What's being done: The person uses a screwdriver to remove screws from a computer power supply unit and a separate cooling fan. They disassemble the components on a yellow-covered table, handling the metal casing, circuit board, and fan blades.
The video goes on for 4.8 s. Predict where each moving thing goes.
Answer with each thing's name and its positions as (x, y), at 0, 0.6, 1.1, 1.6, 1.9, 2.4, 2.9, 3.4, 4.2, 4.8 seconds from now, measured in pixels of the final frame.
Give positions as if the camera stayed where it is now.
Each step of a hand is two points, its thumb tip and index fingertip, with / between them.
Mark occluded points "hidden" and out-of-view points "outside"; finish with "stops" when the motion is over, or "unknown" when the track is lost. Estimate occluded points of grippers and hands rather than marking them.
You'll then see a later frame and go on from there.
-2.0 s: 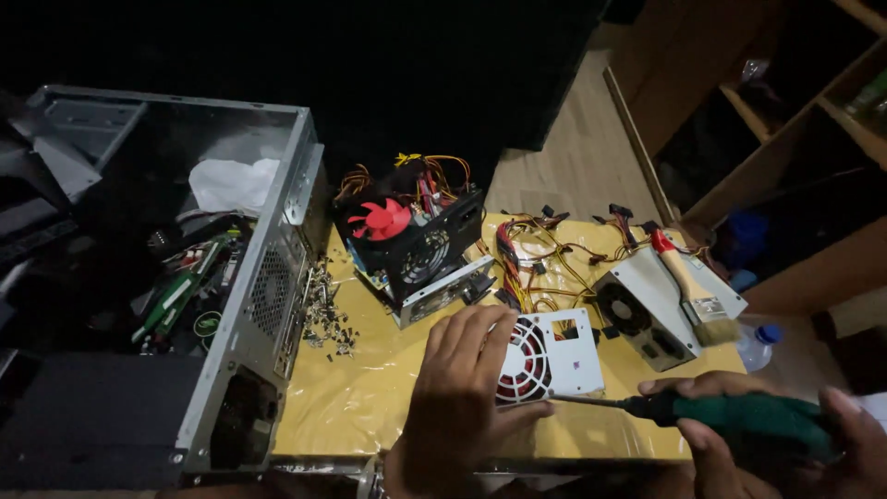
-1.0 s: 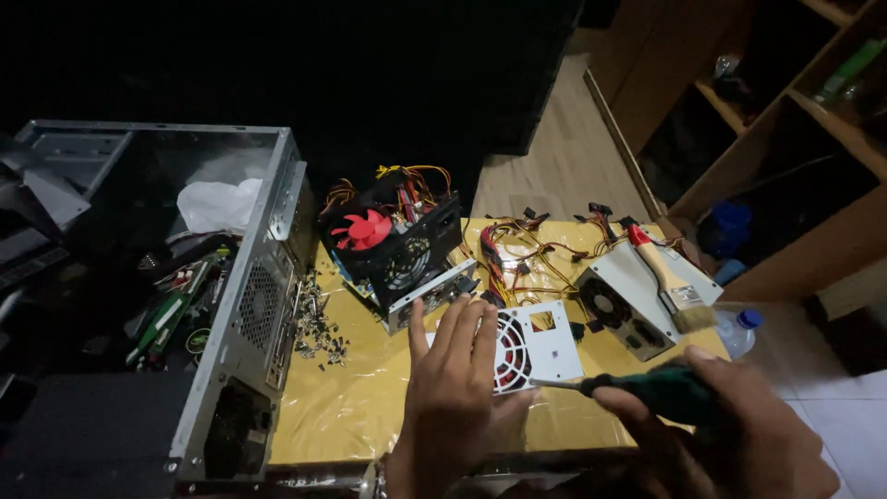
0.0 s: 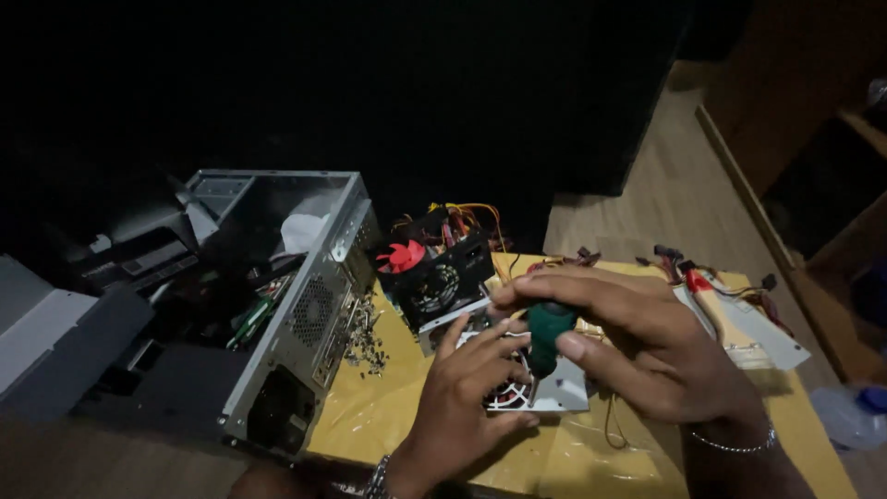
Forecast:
green-handled screwdriver: (546, 337) (555, 328) (559, 337) (552, 339) (556, 328) (591, 264) (556, 267) (561, 291) (566, 292) (563, 278)
left hand: (545, 419)/(527, 386) (541, 417)/(529, 392) (550, 413)/(530, 393) (549, 413)/(526, 398) (542, 404)/(540, 394) (489, 349)/(490, 347) (481, 352)/(484, 350) (413, 354)/(413, 346) (562, 400)/(524, 311) (566, 404)/(532, 330)
right hand: (550, 346)/(519, 284) (560, 335)/(536, 277) (535, 364)/(533, 291) (557, 346)/(534, 289) (539, 368)/(529, 290) (605, 264)/(624, 204) (549, 270)/(569, 217) (529, 297)/(566, 253) (536, 304)/(572, 256) (571, 287)/(575, 232)

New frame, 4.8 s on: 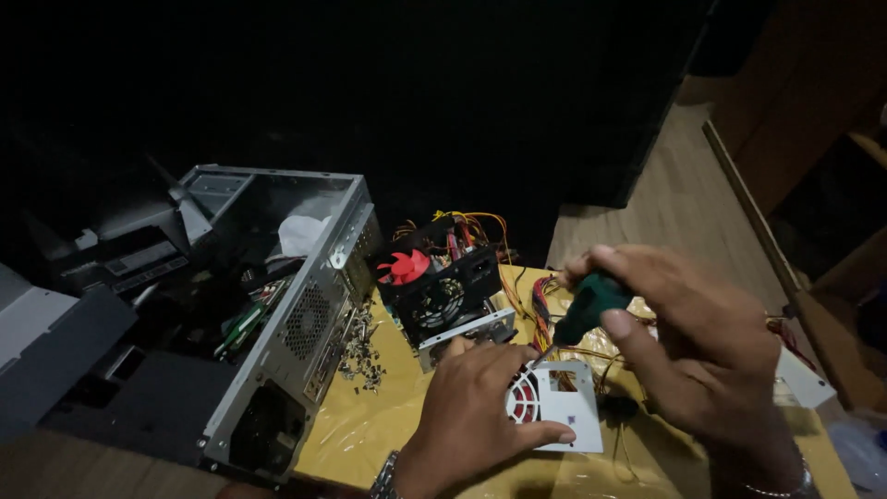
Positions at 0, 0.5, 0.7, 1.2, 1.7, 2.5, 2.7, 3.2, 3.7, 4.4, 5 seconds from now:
green-handled screwdriver: (585, 310) (573, 311) (580, 311) (603, 299) (602, 316) (599, 329) (578, 334) (569, 339) (599, 330) (558, 345) (563, 347)
silver power supply casing with red fan and grille: (538, 405) (538, 405) (538, 405) (538, 405) (538, 405) (538, 405) (538, 405) (538, 405) (537, 418) (553, 429) (555, 432)
left hand: (576, 440)/(541, 356) (575, 447)/(528, 334) (574, 454)/(532, 341) (567, 445)/(542, 354) (546, 391)/(538, 361) (523, 345)/(522, 348) (432, 355)/(437, 344) (381, 403)/(377, 383) (476, 380)/(486, 365) (477, 392)/(502, 376) (477, 396)/(502, 380)
right hand: (593, 320)/(601, 261) (583, 319)/(598, 268) (571, 333)/(594, 273) (610, 297)/(614, 248) (609, 325)/(599, 261) (590, 326)/(595, 274) (571, 331)/(575, 277) (566, 329)/(576, 272) (612, 331)/(649, 259) (554, 346)/(584, 292) (557, 364)/(593, 293)

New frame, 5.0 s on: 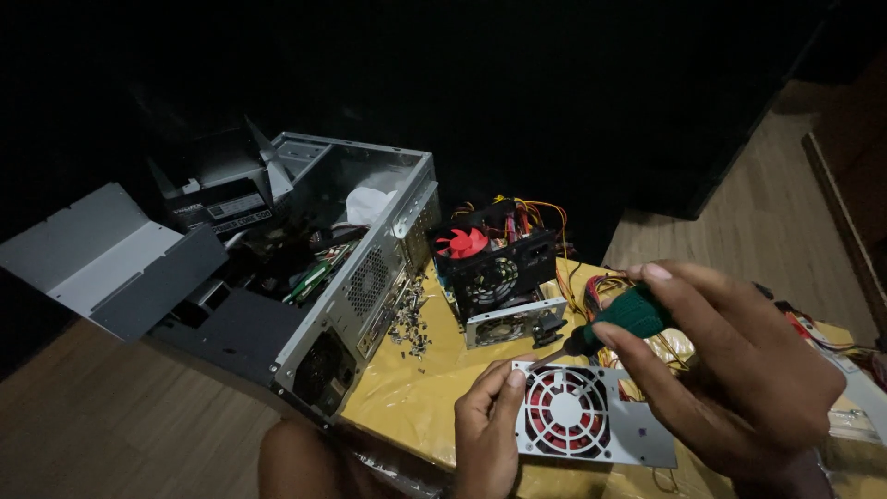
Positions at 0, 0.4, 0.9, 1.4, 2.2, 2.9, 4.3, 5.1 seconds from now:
green-handled screwdriver: (615, 320) (620, 314) (628, 311) (607, 365) (595, 344) (596, 367) hidden (614, 468)
silver power supply casing with red fan and grille: (592, 414) (592, 415) (590, 415) (588, 417) (588, 414) (589, 419) (578, 407) (587, 397)
left hand: (518, 369)/(543, 359) (518, 370)/(537, 356) (517, 369)/(540, 360) (522, 372)/(542, 365) (528, 378)/(506, 346) (533, 378)/(529, 360) (510, 349)/(513, 346) (424, 371)/(429, 359)
right hand: (607, 337)/(655, 269) (610, 313)/(660, 258) (611, 309)/(668, 257) (591, 366)/(580, 345) (608, 364)/(620, 301) (583, 385)/(613, 323) (609, 446)/(585, 392) (594, 453)/(574, 406)

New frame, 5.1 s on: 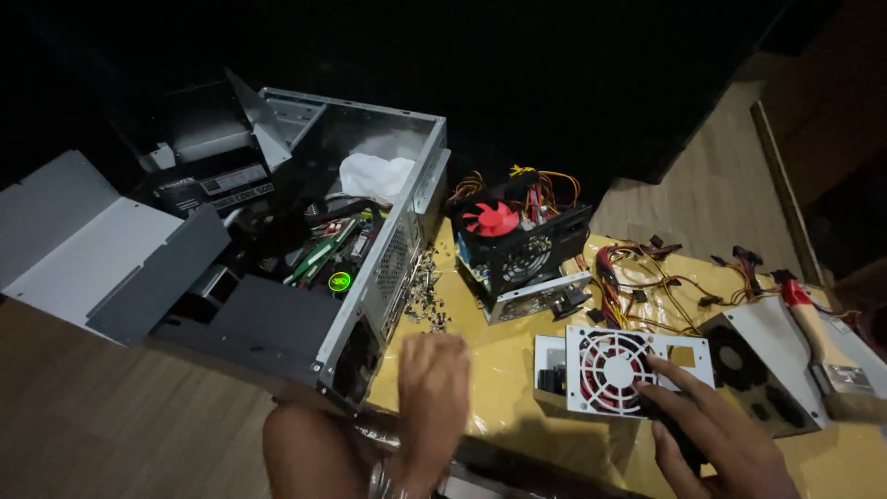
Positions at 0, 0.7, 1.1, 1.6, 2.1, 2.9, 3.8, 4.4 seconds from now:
green-handled screwdriver: (682, 444) (692, 441) (762, 441) (757, 419) (726, 415) (741, 400) (731, 391) (748, 401)
left hand: (471, 356)/(471, 343) (586, 438)/(550, 363) (600, 407)/(583, 383) (604, 411)/(594, 407) (602, 413)/(598, 402) (601, 412)/(599, 405) (586, 408)/(591, 402) (595, 402)/(562, 371)
right hand: (657, 429)/(636, 386) (665, 433)/(667, 366) (797, 456)/(856, 408) (774, 426)/(867, 404) (728, 451)/(712, 411) (707, 407)/(792, 349) (755, 405)/(783, 342) (767, 422)/(822, 353)

